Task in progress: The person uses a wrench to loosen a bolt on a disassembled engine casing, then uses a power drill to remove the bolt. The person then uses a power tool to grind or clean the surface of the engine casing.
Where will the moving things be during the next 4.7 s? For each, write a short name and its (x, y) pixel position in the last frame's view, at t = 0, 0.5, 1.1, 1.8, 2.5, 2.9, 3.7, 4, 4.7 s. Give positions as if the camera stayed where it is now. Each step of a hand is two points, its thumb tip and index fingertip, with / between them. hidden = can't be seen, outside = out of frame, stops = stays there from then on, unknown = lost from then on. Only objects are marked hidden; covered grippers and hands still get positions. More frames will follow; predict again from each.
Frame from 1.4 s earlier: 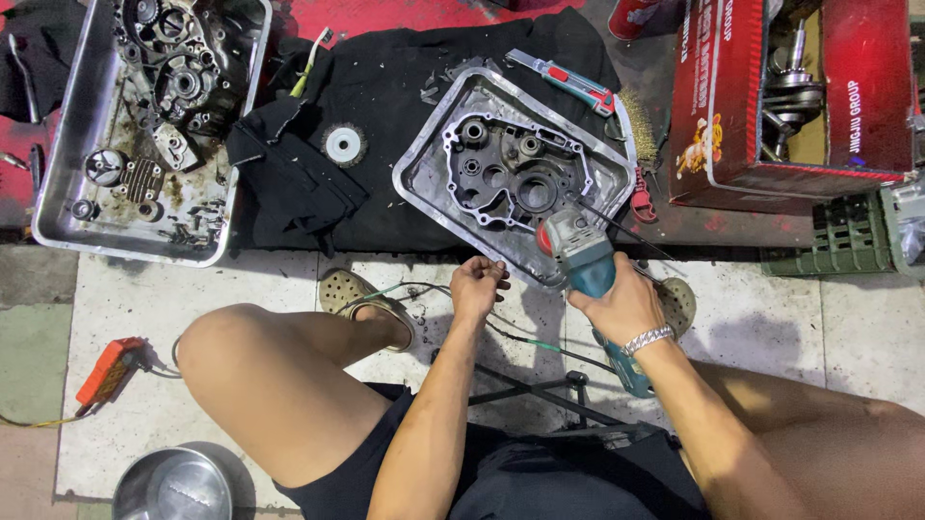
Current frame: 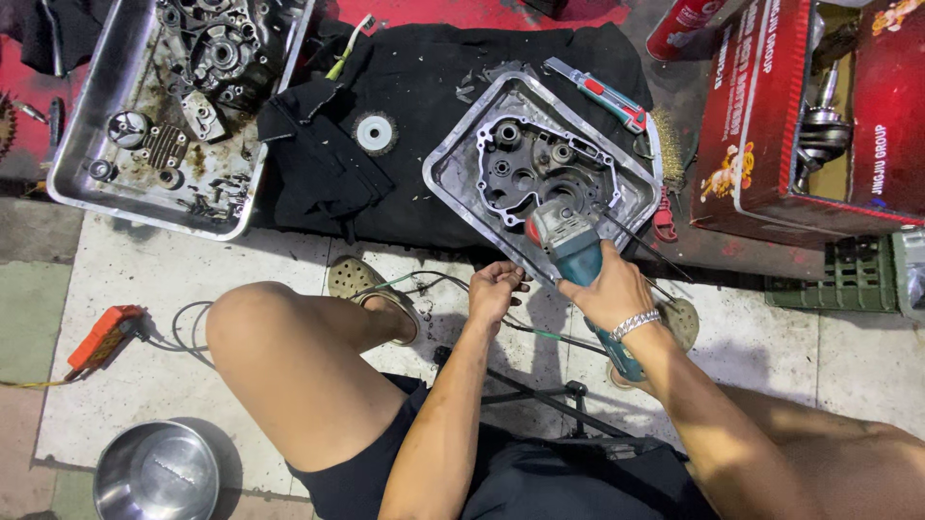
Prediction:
teal angle grinder: (584, 273) (578, 268) (583, 266) (603, 268) (594, 269) (590, 267) (590, 260) stops
left hand: (522, 270)/(523, 268) (522, 271)/(524, 269) (523, 272)/(526, 270) (525, 268)/(527, 268) (526, 269)/(530, 268) (572, 276)/(571, 277) (582, 266)/(574, 265) stops
right hand: (564, 287)/(598, 258) (557, 281)/(592, 254) (561, 282)/(597, 252) (579, 283)/(616, 257) (572, 284)/(612, 247) (577, 280)/(611, 238) (584, 268)/(613, 235) stops

